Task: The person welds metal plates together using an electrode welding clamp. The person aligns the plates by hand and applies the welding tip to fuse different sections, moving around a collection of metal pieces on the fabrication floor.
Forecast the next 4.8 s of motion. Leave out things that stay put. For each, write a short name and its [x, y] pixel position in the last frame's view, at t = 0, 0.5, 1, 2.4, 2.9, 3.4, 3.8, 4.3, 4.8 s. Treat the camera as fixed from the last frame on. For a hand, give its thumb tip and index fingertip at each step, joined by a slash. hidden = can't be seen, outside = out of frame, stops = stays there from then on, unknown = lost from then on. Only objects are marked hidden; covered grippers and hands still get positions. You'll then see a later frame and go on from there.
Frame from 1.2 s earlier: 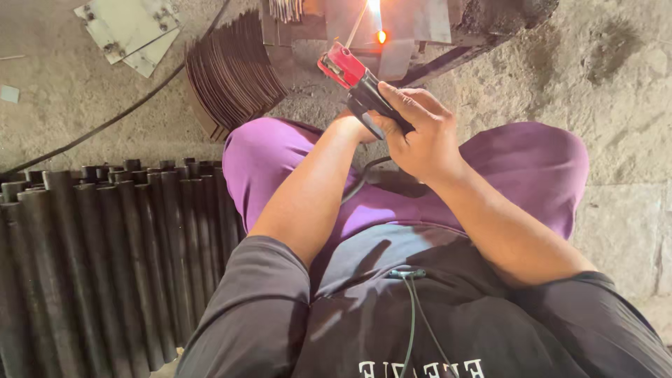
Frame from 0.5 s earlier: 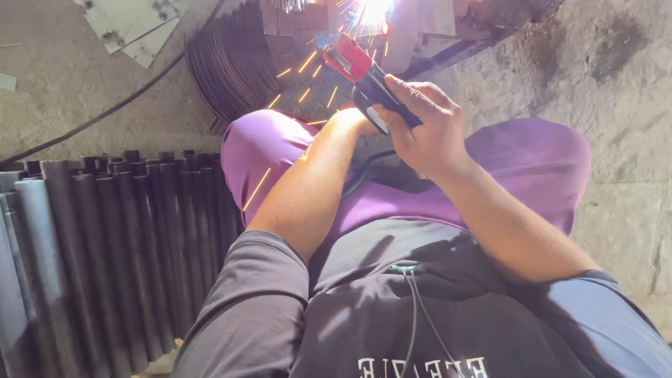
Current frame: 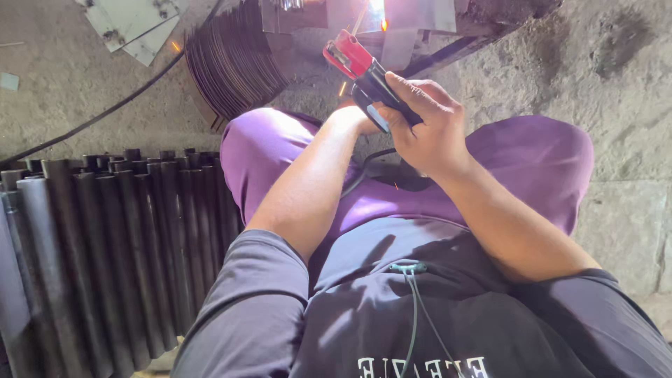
red and black electrode welding clamp: [373, 81] [373, 80] [373, 83] [463, 85] stops
left hand: [403, 118]/[413, 104] [403, 122]/[414, 104] [402, 117]/[412, 104] [322, 136]/[314, 128] [316, 137]/[307, 128] stops
right hand: [383, 107]/[391, 73] [380, 106]/[390, 72] [386, 109]/[391, 75] [432, 119]/[459, 84] [436, 112]/[455, 82] [428, 116]/[453, 82] stops

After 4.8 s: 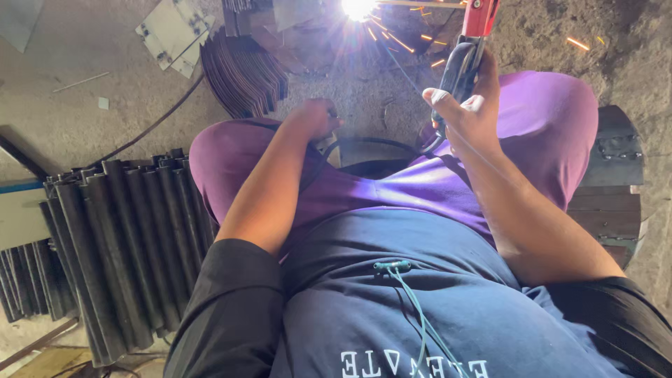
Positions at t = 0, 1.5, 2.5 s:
red and black electrode welding clamp: [466, 53] [471, 28] [471, 35]
left hand: [341, 123]/[332, 115] [350, 124]/[343, 116] [351, 124]/[347, 114]
right hand: [433, 95]/[461, 50] [437, 55]/[466, 17] [440, 67]/[472, 20]

